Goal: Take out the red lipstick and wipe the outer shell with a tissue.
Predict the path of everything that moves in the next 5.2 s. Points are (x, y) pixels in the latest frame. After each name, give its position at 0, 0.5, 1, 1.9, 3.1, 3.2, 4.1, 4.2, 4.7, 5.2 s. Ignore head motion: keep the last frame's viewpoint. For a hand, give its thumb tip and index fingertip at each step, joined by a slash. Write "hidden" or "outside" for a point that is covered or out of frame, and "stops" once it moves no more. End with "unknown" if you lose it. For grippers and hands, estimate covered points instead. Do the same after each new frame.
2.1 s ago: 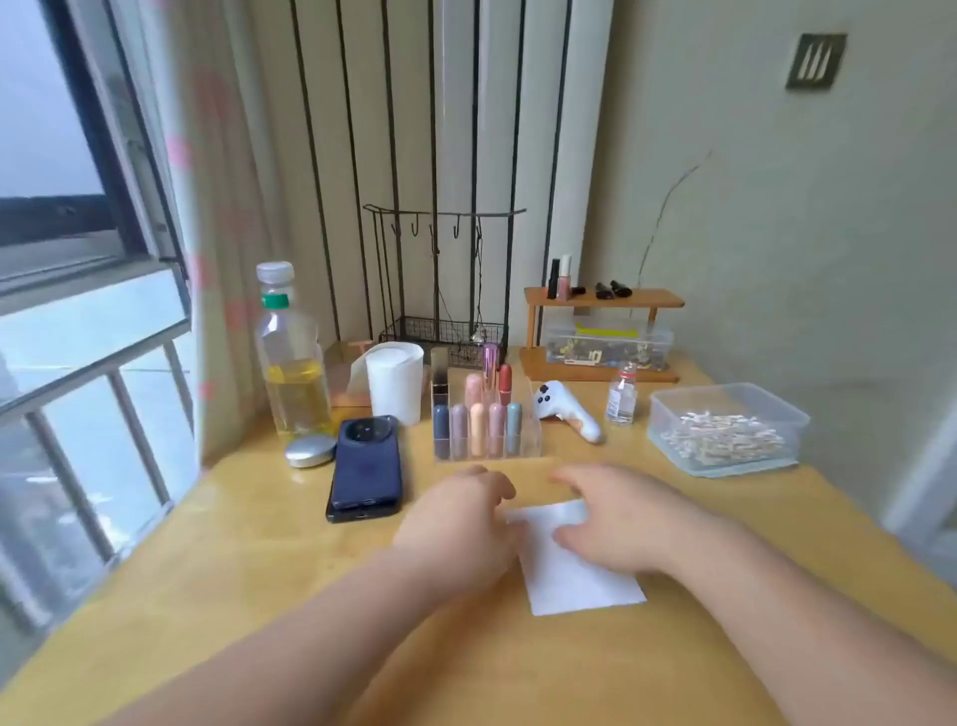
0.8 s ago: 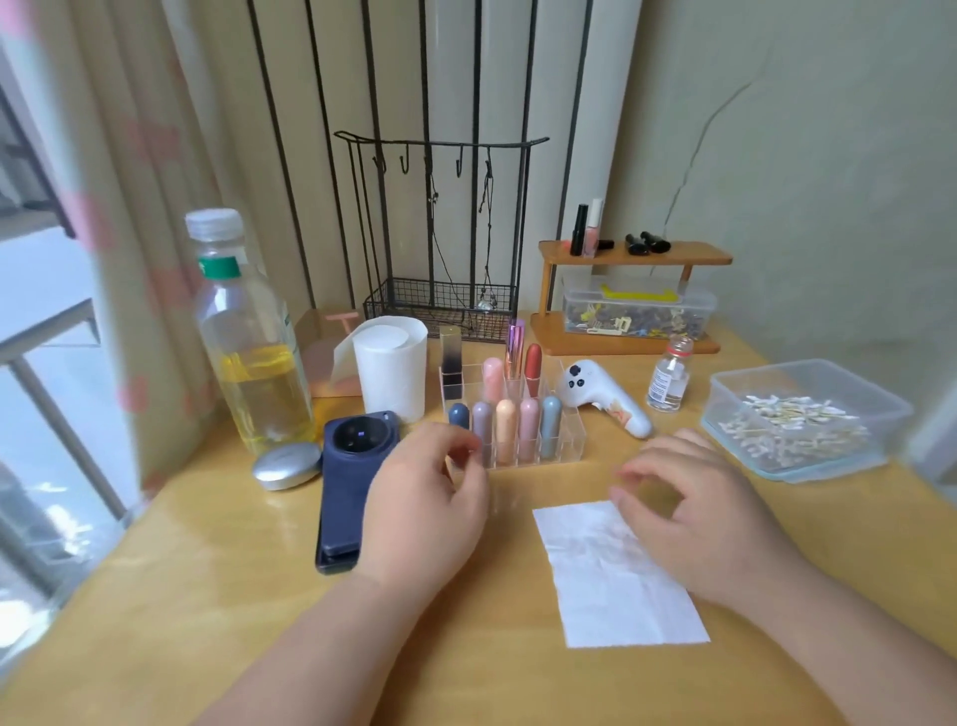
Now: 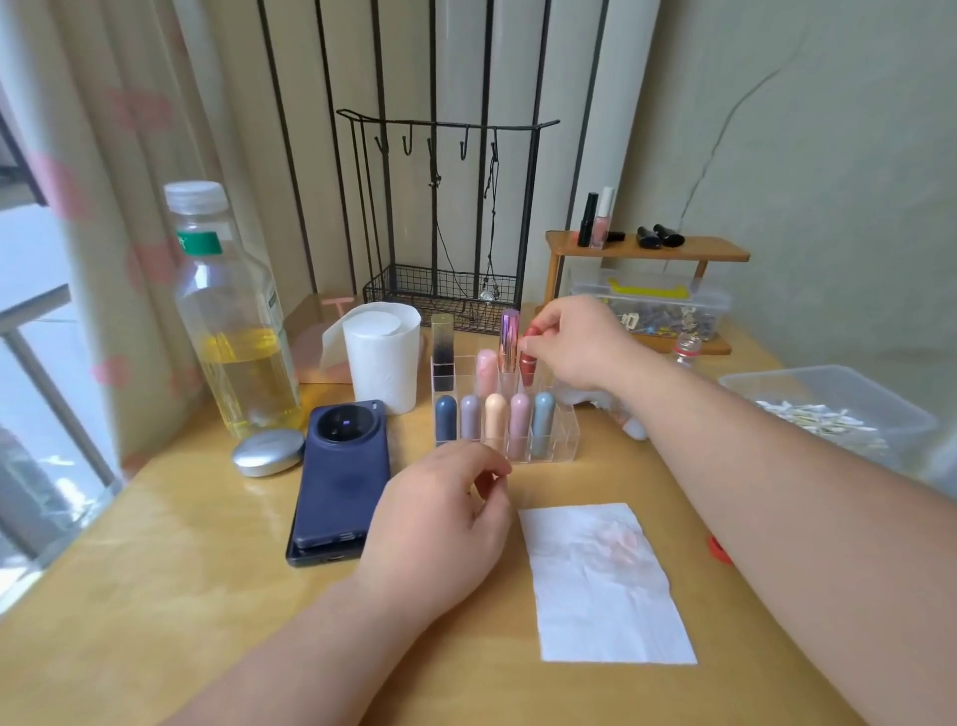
white paper tissue: (604, 584) (604, 584) (604, 584) (604, 584) (604, 584) (604, 584) (598, 604) (598, 620) (618, 556) (622, 531)
red lipstick body: (526, 373) (648, 563) (624, 569) (579, 533) (664, 481) (665, 482) (677, 498) stops
red lipstick cap: (531, 343) (651, 505) (625, 514) (557, 500) (552, 487) (556, 494) (572, 525) (578, 525) (566, 499) (557, 495)
left hand: (498, 479)/(511, 474) (557, 539)/(547, 485) (605, 583)/(576, 499) (570, 504)/(574, 511) (548, 495)/(541, 464) (555, 508)/(543, 469) (594, 546)/(590, 518) (591, 557)/(592, 522) (600, 536)/(583, 495) (595, 525)/(570, 488)
right hand: (520, 338)/(526, 349) (639, 485)/(635, 497) (609, 505)/(615, 499) (553, 543)/(574, 549) (641, 495)/(678, 512) (635, 500)/(676, 503) (613, 589)/(637, 589) (623, 597)/(647, 585) (623, 510)/(564, 482) (646, 487)/(583, 459)

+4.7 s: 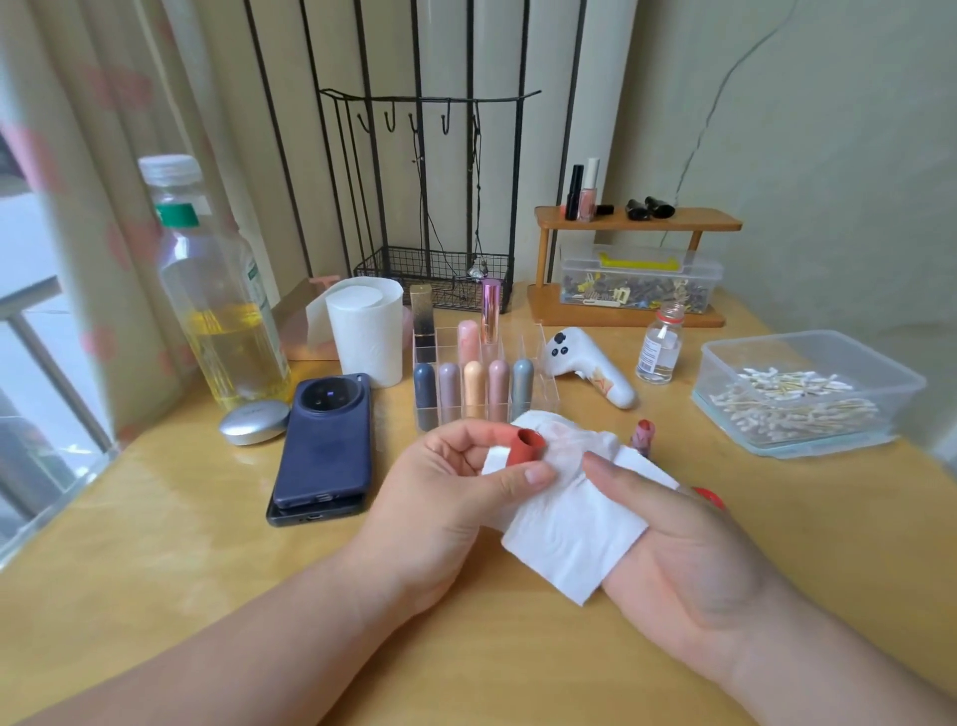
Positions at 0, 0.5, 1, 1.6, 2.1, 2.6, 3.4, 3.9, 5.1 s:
white paper tissue: (580, 506) (580, 488) (603, 489) (583, 568) (572, 570) (574, 571) (576, 562) (577, 550) (613, 549)
red lipstick cap: (523, 448) (519, 447) (543, 473) (545, 498) (547, 505) (552, 516) (546, 512) (543, 494) (544, 481)
left hand: (555, 481)/(543, 446) (554, 474)/(535, 443) (572, 513)/(564, 480) (567, 514)/(573, 511) (557, 504)/(538, 544) (549, 514)/(560, 535) (553, 494)/(563, 520) (543, 461)/(543, 526) (549, 484)/(545, 496)
right hand: (582, 458)/(529, 437) (605, 437)/(547, 414) (625, 432)/(596, 406) (584, 517)/(567, 525) (564, 538)/(557, 532) (562, 543)/(581, 556) (549, 523)/(545, 551) (556, 516)/(606, 553) (565, 519)/(536, 506)

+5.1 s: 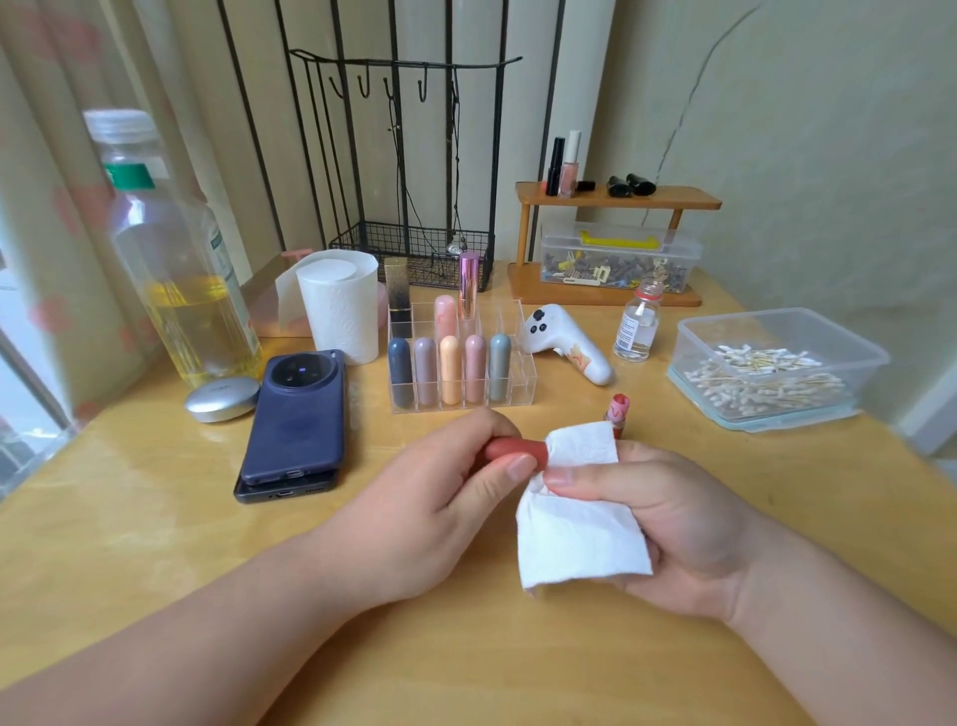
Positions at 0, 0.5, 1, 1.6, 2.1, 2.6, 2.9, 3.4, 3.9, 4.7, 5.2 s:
white paper tissue: (579, 512) (562, 519) (572, 510) (582, 497) (640, 475) (586, 451) (576, 453) (582, 471) (579, 461) (602, 463) (568, 465)
red lipstick cap: (516, 452) (522, 462) (526, 449) (514, 449) (509, 438) (494, 418) (487, 415) (495, 435) (485, 420) (504, 423) (522, 447)
left hand: (521, 455)/(518, 468) (519, 435)/(517, 489) (510, 431)/(518, 467) (518, 456)/(519, 427) (499, 442)/(542, 445) (485, 420)/(529, 415) (486, 417)/(513, 411) (490, 455)/(508, 431) (482, 423)/(500, 416) (500, 440)/(515, 425) (514, 445)/(531, 466)
right hand: (536, 489)/(509, 477) (531, 486)/(511, 497) (546, 476)/(528, 485) (556, 470)/(559, 474) (588, 416)/(554, 393) (605, 415)/(572, 388) (586, 430)/(551, 391) (571, 438)/(541, 417) (582, 431)/(560, 405) (588, 446)/(574, 437) (555, 471)/(531, 469)

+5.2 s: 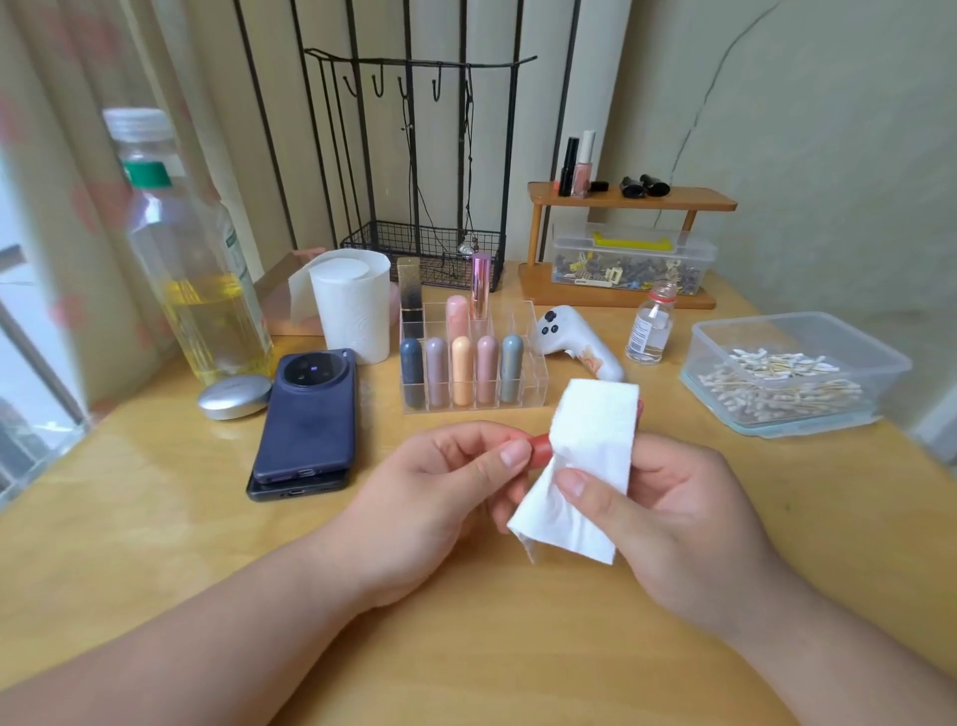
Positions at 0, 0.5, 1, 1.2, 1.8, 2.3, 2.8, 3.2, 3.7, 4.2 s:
white paper tissue: (583, 470) (563, 483) (553, 489) (558, 483) (548, 491) (613, 473) (536, 467) (551, 499) (559, 518) (600, 530)
red lipstick cap: (537, 451) (532, 461) (516, 475) (524, 460) (517, 450) (512, 437) (441, 376) (485, 434) (501, 486) (481, 438)
left hand: (529, 448)/(545, 470) (523, 457)/(536, 484) (511, 411)/(512, 504) (527, 414)/(525, 512) (519, 452)/(522, 468) (508, 415)/(544, 447) (429, 372)/(465, 383) (476, 423)/(482, 450) (512, 496)/(511, 465) (493, 444)/(493, 430)
right hand: (570, 475)/(545, 473) (542, 497)/(535, 514) (535, 487)/(571, 551) (542, 474)/(557, 504) (553, 497)/(521, 518) (626, 483)/(588, 451) (566, 500)/(575, 495) (580, 480)/(618, 514) (564, 495)/(669, 518) (598, 449)/(687, 488)

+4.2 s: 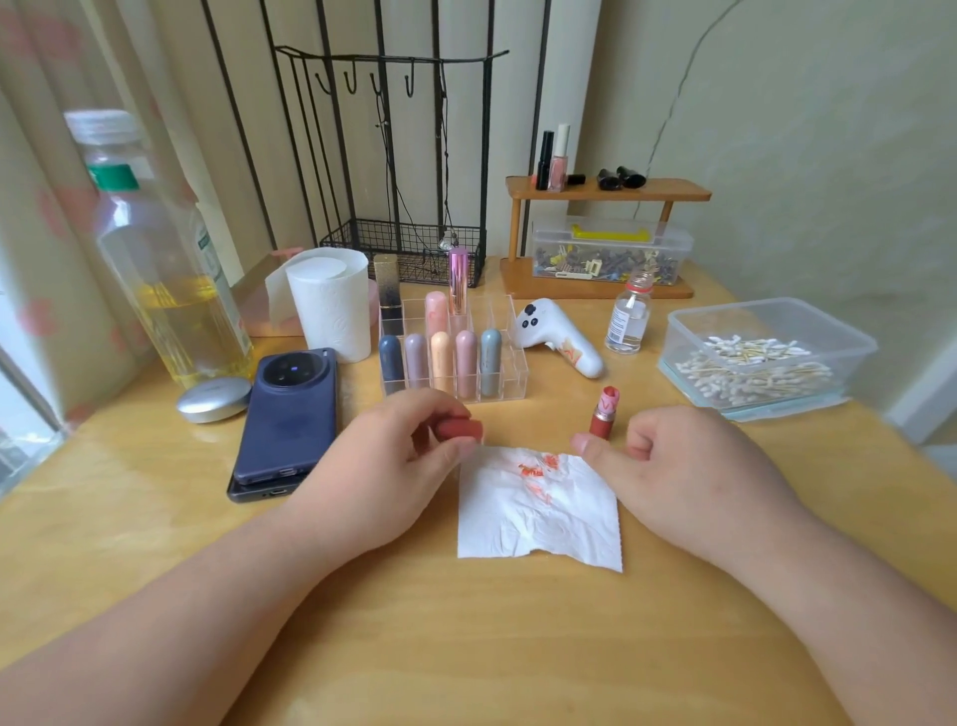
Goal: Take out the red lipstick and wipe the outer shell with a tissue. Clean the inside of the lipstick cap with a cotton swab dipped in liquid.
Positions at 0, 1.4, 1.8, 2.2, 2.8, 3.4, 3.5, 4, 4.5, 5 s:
red lipstick cap: (459, 431) hidden hidden hidden hidden hidden (438, 443) stops
cotton swab: hidden hidden hidden (595, 444) (593, 394) (587, 405) (590, 416) (592, 458) (588, 468) (584, 479)
small clear bottle with red neck ring: (628, 317) (628, 317) (628, 317) (628, 317) (628, 317) (632, 291) (644, 264) (746, 452) (740, 449) (766, 435)
red round bottle cap: (670, 466) (670, 466) (670, 466) (670, 466) (670, 466) (670, 466) (670, 466) (670, 466) (670, 466) (608, 470)
left hand: (472, 437)/(471, 423) (456, 420)/(445, 364) (456, 413)/(453, 372) (627, 451)/(616, 451) (603, 378)/(584, 410) (607, 396)/(589, 421) (610, 414)/(592, 430) (582, 458)/(577, 462) (652, 459)/(634, 437) (681, 460)/(675, 435)
right hand: (573, 438)/(660, 472) (729, 346)/(724, 348) (729, 276)/(728, 287) (656, 447)/(644, 437) (641, 284)/(712, 187) (616, 294)/(647, 192) (628, 259)/(678, 142) (729, 460)/(751, 377) (731, 491)/(731, 453) (744, 466)/(755, 423)

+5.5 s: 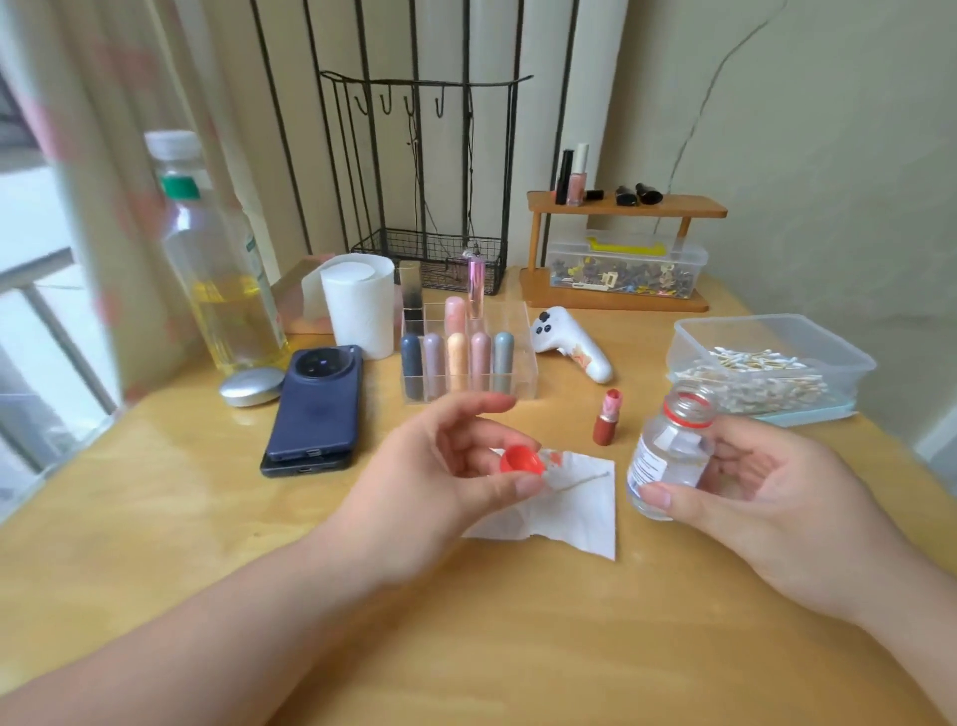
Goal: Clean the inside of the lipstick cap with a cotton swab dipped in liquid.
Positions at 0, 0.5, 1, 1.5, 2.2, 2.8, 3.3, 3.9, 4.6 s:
small clear bottle with red neck ring: (670, 457) (622, 442) (622, 474) (631, 472) (641, 476) (644, 477) (647, 477) (643, 479) (643, 458)
red round bottle cap: (522, 461) (537, 477) (541, 475) (544, 477) stops
left hand: (542, 487)/(518, 400) (545, 512)/(527, 431) (550, 506)/(522, 412) (551, 511)/(524, 415) (557, 517)/(529, 420) (558, 518)/(530, 421) (558, 519)/(530, 422) (557, 518)/(528, 423) (572, 515)/(531, 423)
right hand: (659, 507)/(647, 455) (609, 502)/(596, 422) (623, 532)/(598, 452) (636, 517)/(603, 441) (644, 519)/(616, 444) (649, 518)/(619, 441) (651, 516)/(619, 444) (645, 521)/(615, 451) (619, 500)/(628, 437)

